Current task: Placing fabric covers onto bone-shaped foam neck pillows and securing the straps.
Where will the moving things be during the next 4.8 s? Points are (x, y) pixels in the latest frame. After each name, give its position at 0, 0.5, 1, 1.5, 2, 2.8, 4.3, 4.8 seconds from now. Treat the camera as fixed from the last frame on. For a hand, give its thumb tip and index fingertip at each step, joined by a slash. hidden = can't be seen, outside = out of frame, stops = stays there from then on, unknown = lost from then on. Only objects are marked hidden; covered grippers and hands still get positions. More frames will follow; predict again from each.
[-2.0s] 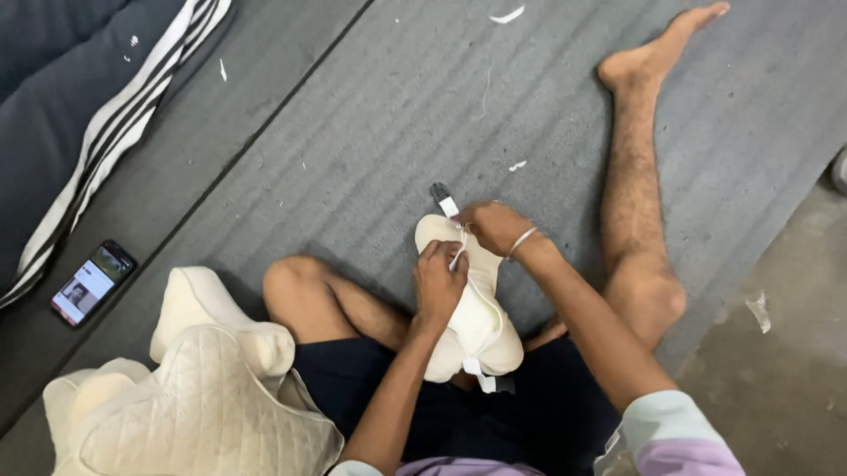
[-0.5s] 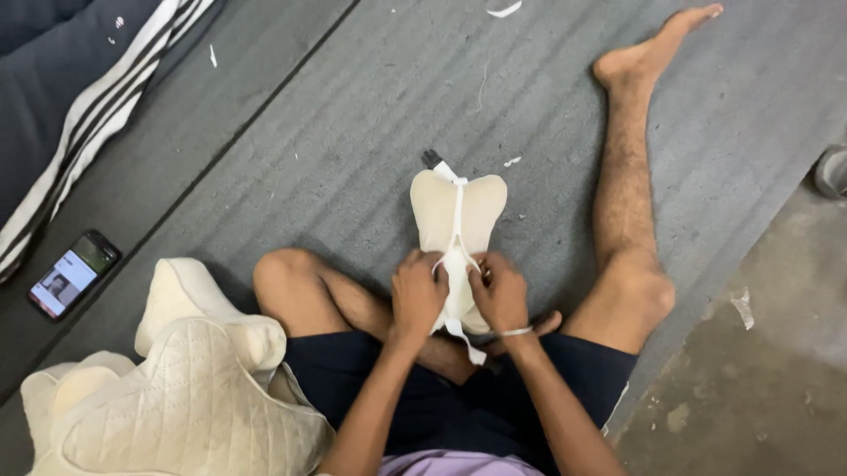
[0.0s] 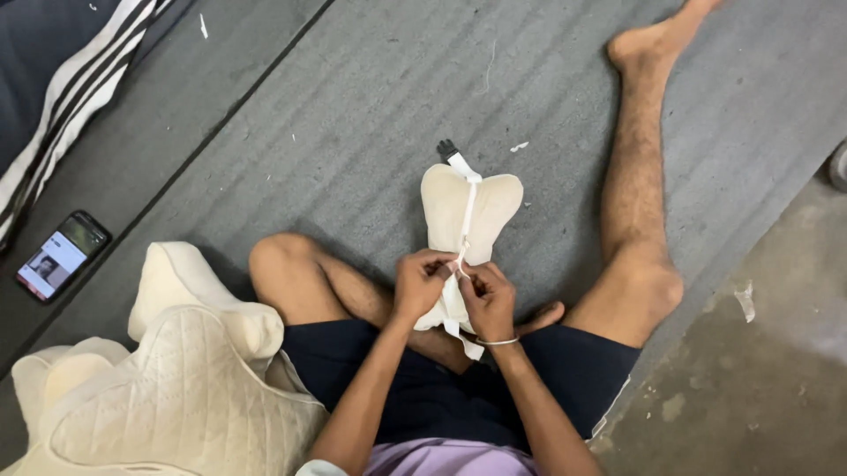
cream bone-shaped neck pillow with buckle strap: (464, 249) (463, 254) (462, 250) (475, 255) (473, 245) (481, 251) (443, 224) (437, 220)
left hand: (451, 266)/(454, 256) (460, 268)/(454, 264) (459, 265)/(452, 263) (472, 255)/(457, 262) (477, 225)/(464, 229) (461, 297)/(447, 224) (501, 233)/(504, 188) (351, 245)/(337, 198)
right hand: (461, 278)/(462, 267) (475, 280)/(477, 270) (471, 246)/(477, 239) (473, 299)/(477, 294) (467, 295)/(472, 285) (507, 255)/(506, 245) (528, 225)/(527, 215) (549, 209)/(545, 189)

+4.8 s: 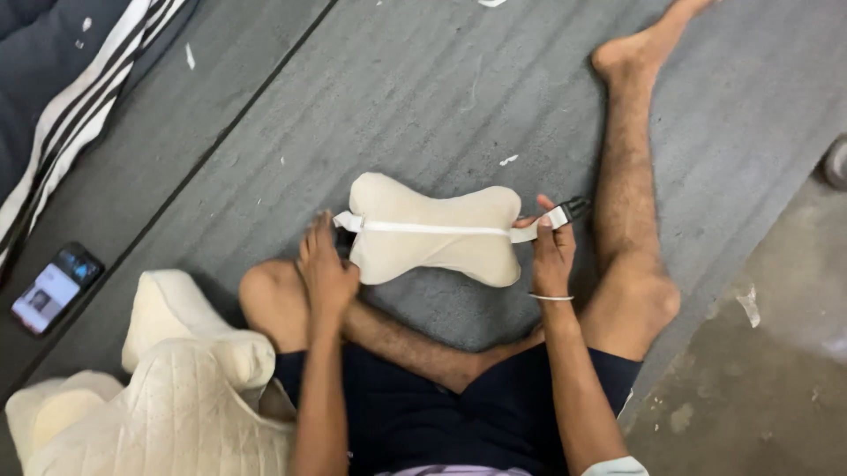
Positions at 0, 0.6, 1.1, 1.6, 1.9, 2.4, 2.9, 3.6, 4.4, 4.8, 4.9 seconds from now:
left hand: (348, 259)/(333, 213) (321, 212)/(325, 199) (390, 229)/(407, 203) (417, 226)/(428, 202) (426, 232)/(436, 204) (432, 234)/(437, 208) (433, 237)/(438, 209) (434, 241)/(439, 211) (432, 242)/(440, 212) (440, 250)/(439, 213) (442, 262)/(441, 210)
right hand: (545, 218)/(541, 198) (551, 216)/(543, 198) (497, 220)/(497, 193) (461, 240)/(462, 211) (467, 235)/(465, 205) (464, 235)/(463, 211) (464, 236)/(464, 212) (451, 238)/(447, 214) (442, 242)/(438, 212) (467, 245)/(483, 205) (495, 239)/(515, 209)

